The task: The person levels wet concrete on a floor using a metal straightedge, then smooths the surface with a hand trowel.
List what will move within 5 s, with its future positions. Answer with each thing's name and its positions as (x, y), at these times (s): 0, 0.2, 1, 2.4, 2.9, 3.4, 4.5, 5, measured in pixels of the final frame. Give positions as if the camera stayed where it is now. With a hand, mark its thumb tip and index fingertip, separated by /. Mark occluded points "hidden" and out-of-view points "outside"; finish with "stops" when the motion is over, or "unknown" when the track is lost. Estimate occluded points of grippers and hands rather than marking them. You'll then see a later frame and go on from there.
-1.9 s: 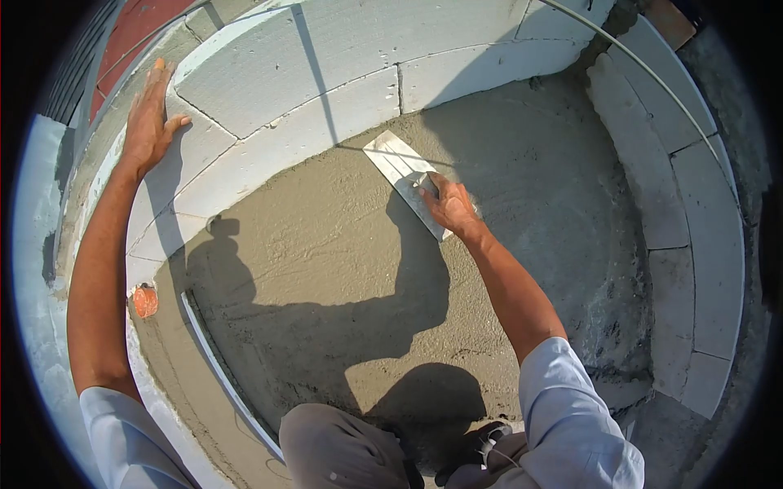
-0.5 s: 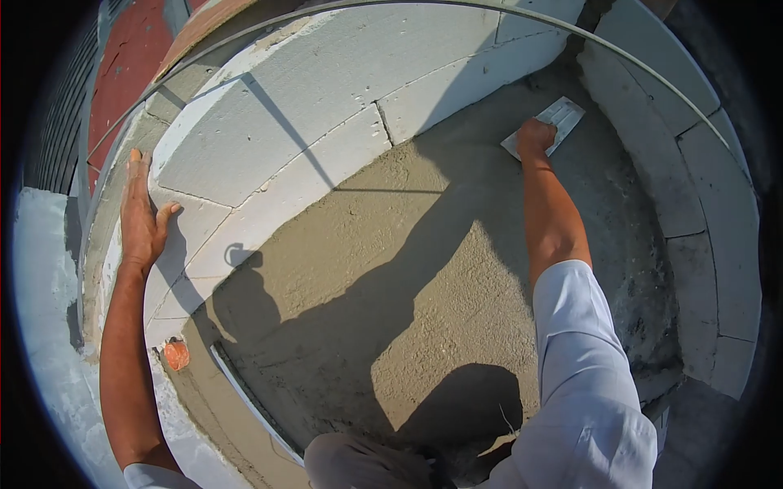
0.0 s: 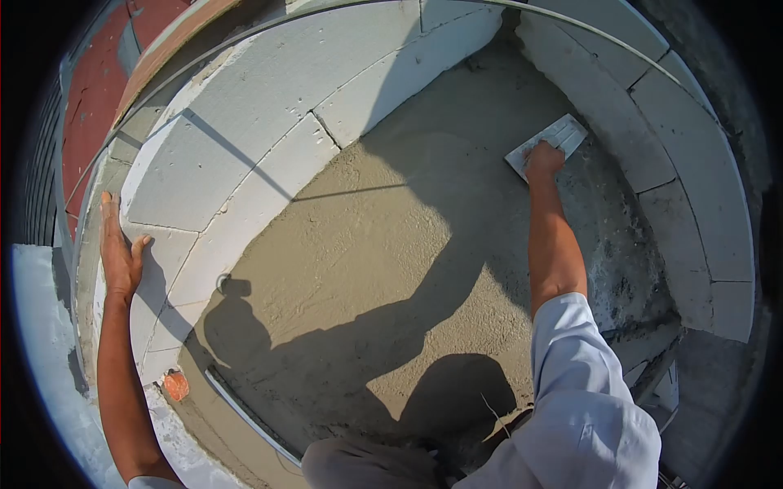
rectangular metal finishing trowel: (547, 149) (568, 175) (509, 112) (613, 263) (564, 111) (537, 86) (526, 76) (543, 77)
right hand: (542, 138)/(545, 142) (559, 160)/(561, 161) (510, 105)/(512, 109) (611, 281)/(618, 270) (553, 130)/(561, 123) (527, 98)/(535, 95) (517, 92)/(524, 87) (530, 91)/(537, 87)

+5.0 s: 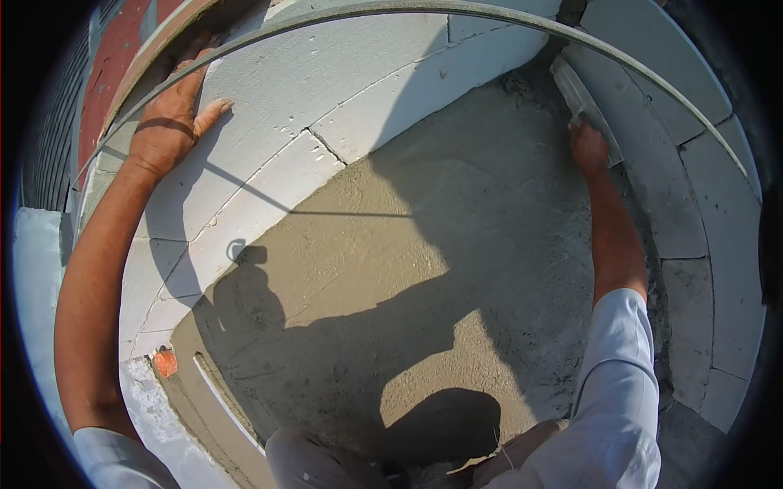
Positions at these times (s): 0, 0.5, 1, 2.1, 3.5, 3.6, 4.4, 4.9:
rectangular metal finishing trowel: (586, 111) (574, 109) (557, 112) (532, 125) (467, 171) (452, 182) (580, 182) (598, 197)
right hand: (568, 126)/(577, 122) (561, 124)/(570, 119) (543, 133)/(550, 124) (523, 155)/(529, 142) (478, 164)/(487, 163) (463, 175)/(473, 174) (587, 180)/(596, 184) (602, 212)/(614, 210)

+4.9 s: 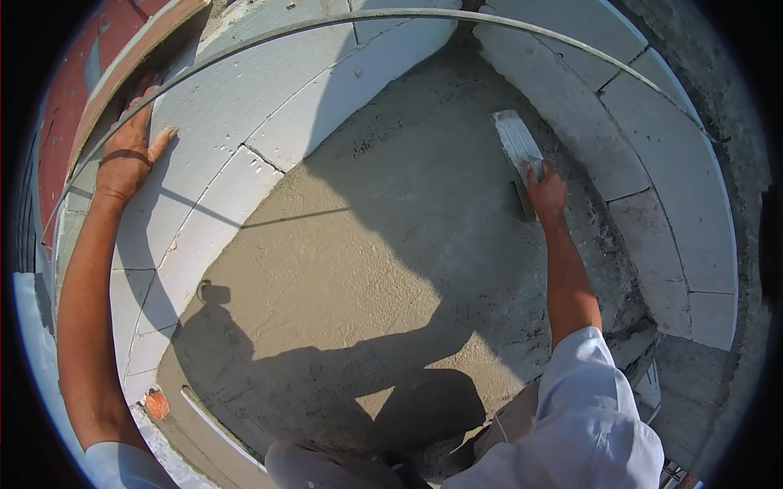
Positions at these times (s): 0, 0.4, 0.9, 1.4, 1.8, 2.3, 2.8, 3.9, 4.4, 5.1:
rectangular metal finishing trowel: (524, 155) (536, 126) (502, 102) (493, 85) (511, 70) (459, 102) (456, 104) (496, 151) (530, 140) (332, 210)
right hand: (530, 168)/(544, 164) (553, 139)/(564, 132) (512, 101)/(526, 94) (506, 86)/(514, 77) (512, 85)/(514, 69) (473, 97)/(480, 85) (472, 98)/(480, 87) (510, 166)/(520, 151) (546, 143)/(554, 131) (346, 221)/(354, 200)

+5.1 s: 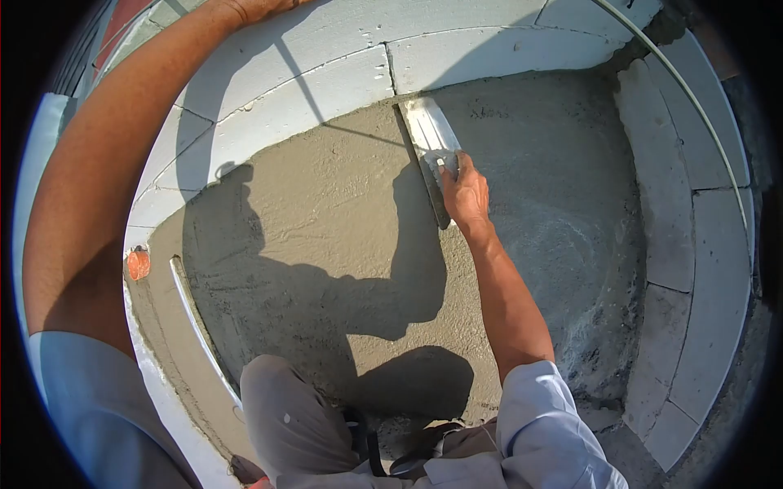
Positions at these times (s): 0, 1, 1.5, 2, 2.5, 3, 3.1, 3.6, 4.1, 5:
rectangular metal finishing trowel: (436, 153) (339, 186) (481, 103) (467, 167) (447, 242) (481, 347) (487, 367) (414, 359) (516, 367) (467, 303)
right hand: (446, 170)/(460, 155) (354, 200)/(358, 172) (505, 107)/(503, 89) unknown

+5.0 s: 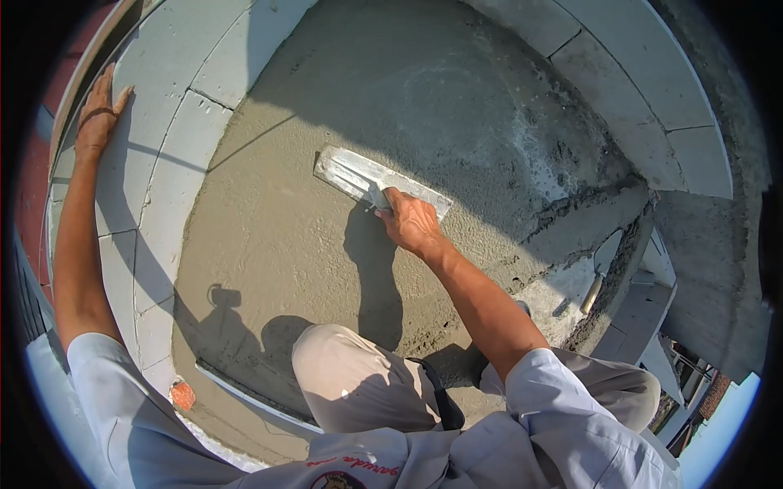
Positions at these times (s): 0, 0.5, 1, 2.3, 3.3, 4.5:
rectangular metal finishing trowel: (382, 186) (454, 124) (438, 111) (500, 227) (486, 213) (470, 189)
right hand: (387, 208)/(397, 193) (453, 144)/(465, 132) (436, 127)/(450, 114) (505, 236)/(510, 248) (478, 230)/(490, 233) (469, 191)/(466, 200)

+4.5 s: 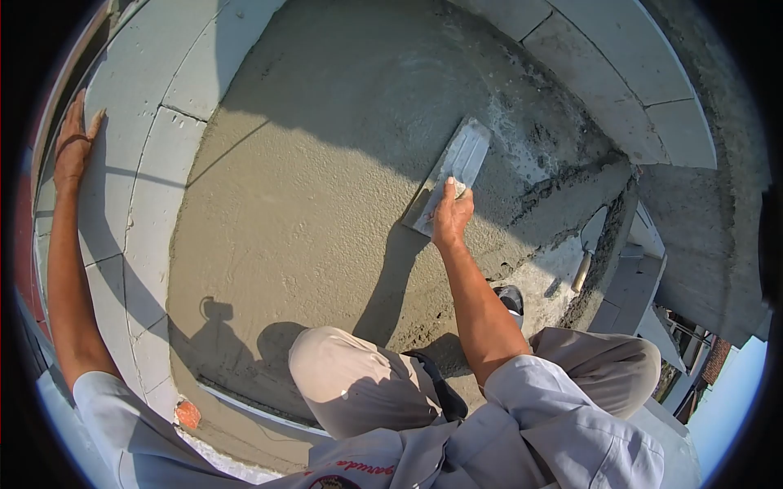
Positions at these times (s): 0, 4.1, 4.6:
rectangular metal finishing trowel: (450, 178) (381, 316) (387, 288)
right hand: (449, 181)/(447, 190) (395, 334)/(400, 317) (397, 318)/(407, 307)

